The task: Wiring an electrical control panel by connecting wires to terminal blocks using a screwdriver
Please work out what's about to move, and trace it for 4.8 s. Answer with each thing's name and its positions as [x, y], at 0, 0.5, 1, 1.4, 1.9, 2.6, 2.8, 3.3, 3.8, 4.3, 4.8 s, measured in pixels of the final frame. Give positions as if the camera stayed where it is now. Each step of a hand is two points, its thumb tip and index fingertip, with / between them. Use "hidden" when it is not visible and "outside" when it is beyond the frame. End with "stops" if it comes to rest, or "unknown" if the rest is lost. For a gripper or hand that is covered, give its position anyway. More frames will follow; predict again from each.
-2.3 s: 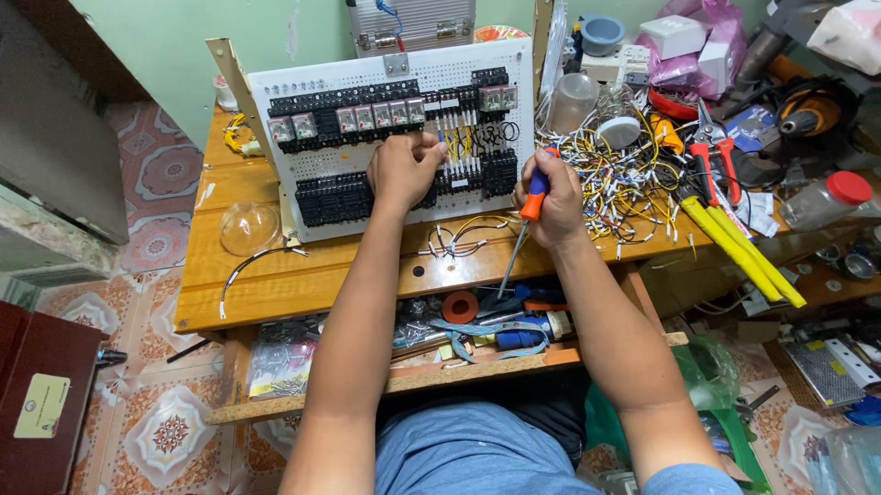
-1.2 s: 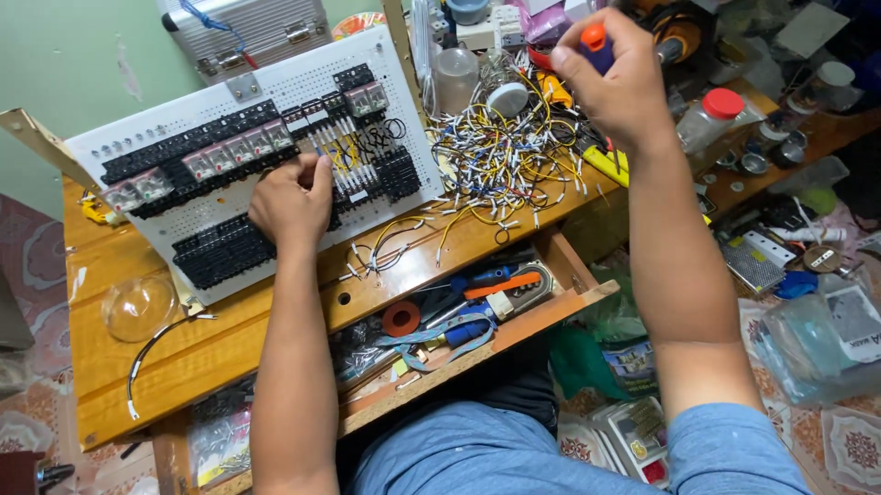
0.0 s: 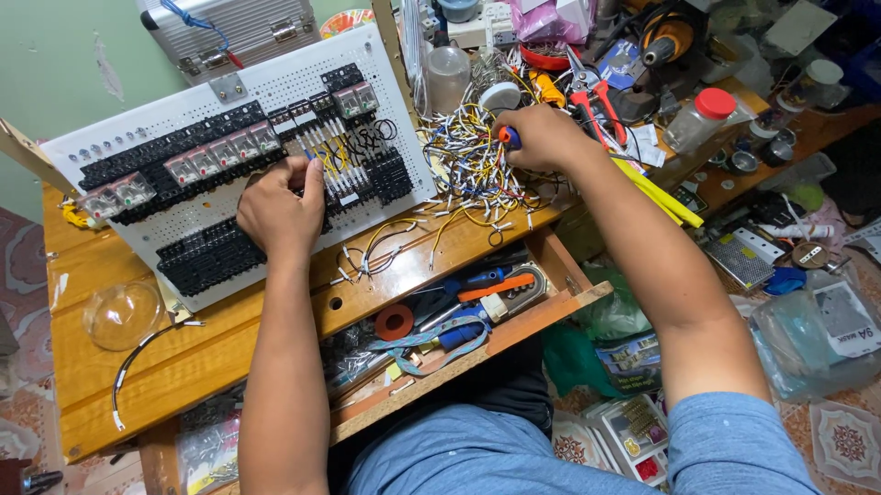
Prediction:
orange and blue screwdriver: [509, 138] [541, 110] [563, 125] [586, 52] [605, 41] [585, 66] [557, 79] [533, 58] [368, 211] [397, 188] [380, 240]
short yellow wire with white ends: hidden hidden [530, 140] [539, 63] [546, 72] [554, 82] [532, 74] [494, 58] [338, 208] [327, 189] [345, 220]
left hand: [315, 167]/[310, 170] [317, 167]/[311, 170] [316, 159]/[312, 167] [317, 160]/[311, 162] [317, 160]/[312, 163] [318, 162]/[311, 163] [317, 162]/[310, 164] [308, 166]/[305, 167] [339, 215]/[346, 211] [289, 212]/[307, 213] [346, 236]/[348, 216]
right hand: [509, 155]/[498, 134] [529, 129]/[534, 119] [542, 139]/[548, 136] [555, 61]/[556, 64] outside [557, 78]/[563, 81] [536, 89]/[540, 81] [516, 70]/[512, 56] [359, 210]/[350, 203] [367, 187]/[371, 183] [364, 257]/[349, 253]

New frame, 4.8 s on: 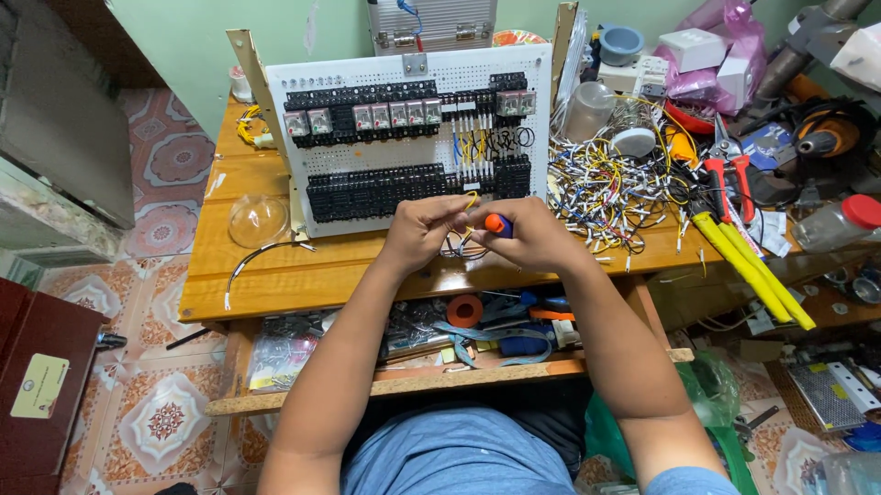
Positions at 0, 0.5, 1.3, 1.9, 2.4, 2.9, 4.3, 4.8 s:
orange and blue screwdriver: [498, 226] [513, 210] [516, 207] [514, 218] [520, 213] [507, 214] [514, 206] [518, 202]
short yellow wire with white ends: [472, 198] [471, 215] [471, 213] [474, 224] [477, 214] [472, 204] [471, 182] [439, 148]
left hand: [465, 213]/[474, 196] [473, 227]/[478, 212] [469, 214]/[473, 208] [466, 222]/[470, 222] [472, 219]/[475, 211] [465, 202]/[465, 196] [460, 195]/[463, 196] [437, 152]/[428, 156]
right hand: [479, 235]/[467, 227] [478, 215]/[482, 210] [480, 211]/[478, 217] [484, 218]/[480, 218] [488, 212]/[483, 210] [478, 215]/[474, 207] [485, 205]/[486, 191] [492, 197]/[491, 187]

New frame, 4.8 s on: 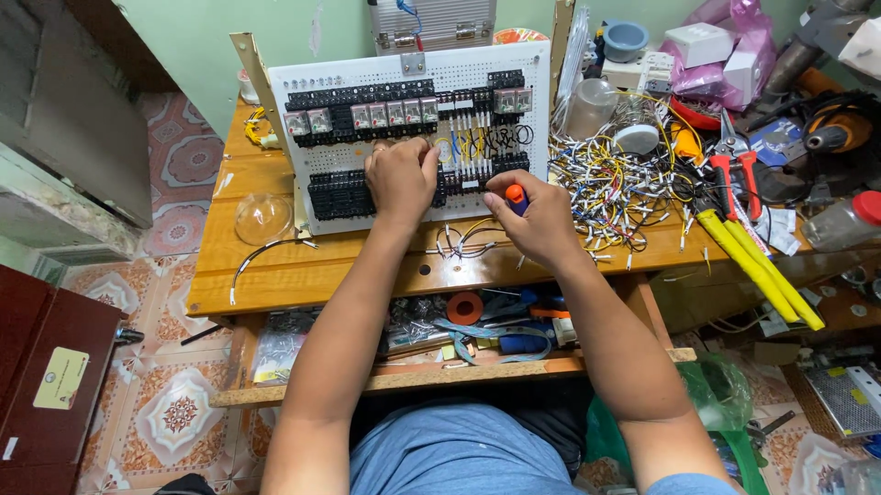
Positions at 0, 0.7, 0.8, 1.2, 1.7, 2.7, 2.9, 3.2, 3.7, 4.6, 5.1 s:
orange and blue screwdriver: [516, 199] [506, 204] [505, 205] [502, 209] [532, 191] [476, 108] [472, 107] [466, 117] stops
left hand: [437, 150]/[429, 154] [444, 143]/[443, 142] [443, 146]/[442, 145] [449, 141]/[446, 140] [446, 142]/[440, 148] stops
right hand: [490, 194]/[489, 184] [483, 205]/[481, 193] [482, 206]/[479, 193] [479, 208]/[477, 197] [506, 196]/[497, 177] [467, 115]/[481, 90] [463, 116]/[477, 92] [460, 119]/[461, 107] [474, 119]/[468, 102] [465, 109]/[464, 94] [467, 112]/[463, 98]

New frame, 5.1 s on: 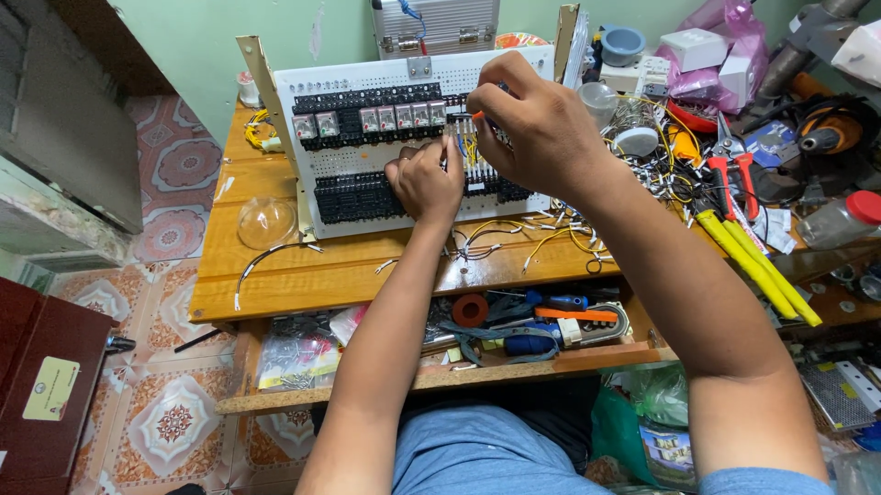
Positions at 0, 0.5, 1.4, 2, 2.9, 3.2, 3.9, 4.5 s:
orange and blue screwdriver: [480, 117] [479, 119] [478, 115] [474, 119] [470, 120] [469, 120] [513, 143] [506, 172]
left hand: [448, 139]/[448, 152] [449, 138]/[448, 148] [450, 136]/[448, 143] [448, 136]/[447, 144] [449, 134]/[449, 144] [448, 136]/[448, 143] [450, 160]/[454, 147] [447, 154]/[447, 144]
right hand: [482, 117]/[480, 103] [480, 118]/[479, 106] [454, 114]/[490, 91] [452, 121]/[482, 96] [473, 122]/[473, 102] [463, 118]/[482, 113] [517, 138]/[527, 124] [509, 169]/[520, 157]

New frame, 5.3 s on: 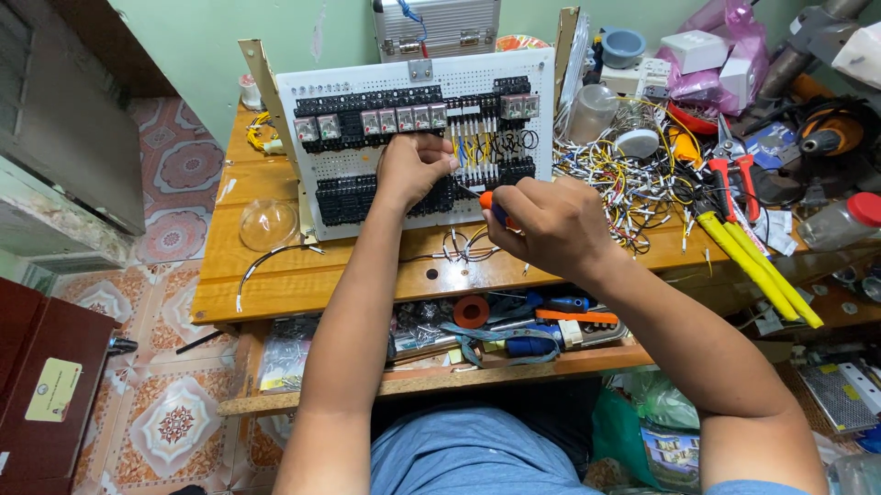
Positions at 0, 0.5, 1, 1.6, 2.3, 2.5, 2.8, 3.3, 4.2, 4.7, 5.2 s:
orange and blue screwdriver: [487, 201] [484, 202] [480, 204] [479, 207] [488, 214] [485, 213] [483, 215] [481, 227] [480, 230] [487, 225] [489, 220]
right hand: [491, 209]/[500, 203] [487, 208]/[499, 207] [485, 207]/[498, 214] [486, 216]/[490, 218] [492, 224]/[503, 227] [490, 223]/[501, 227] [485, 229]/[496, 234] [483, 253]/[488, 254] [487, 257]/[488, 258] [490, 251]/[496, 249] [494, 241]/[499, 239]

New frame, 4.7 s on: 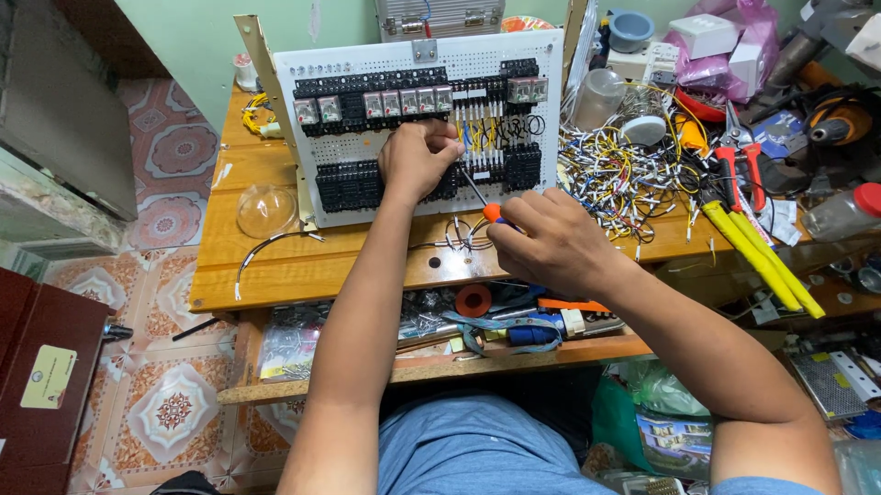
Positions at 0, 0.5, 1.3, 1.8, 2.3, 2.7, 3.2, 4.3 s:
orange and blue screwdriver: [493, 212] [495, 207] [487, 191] [489, 196] [488, 194] [488, 194] [486, 192] [494, 190]
right hand: [496, 239]/[502, 237] [499, 229]/[504, 227] [485, 205]/[482, 205] [486, 207]/[465, 198] [487, 209]/[464, 198] [488, 211]/[469, 200] [484, 212]/[472, 204] [497, 204]/[490, 205]

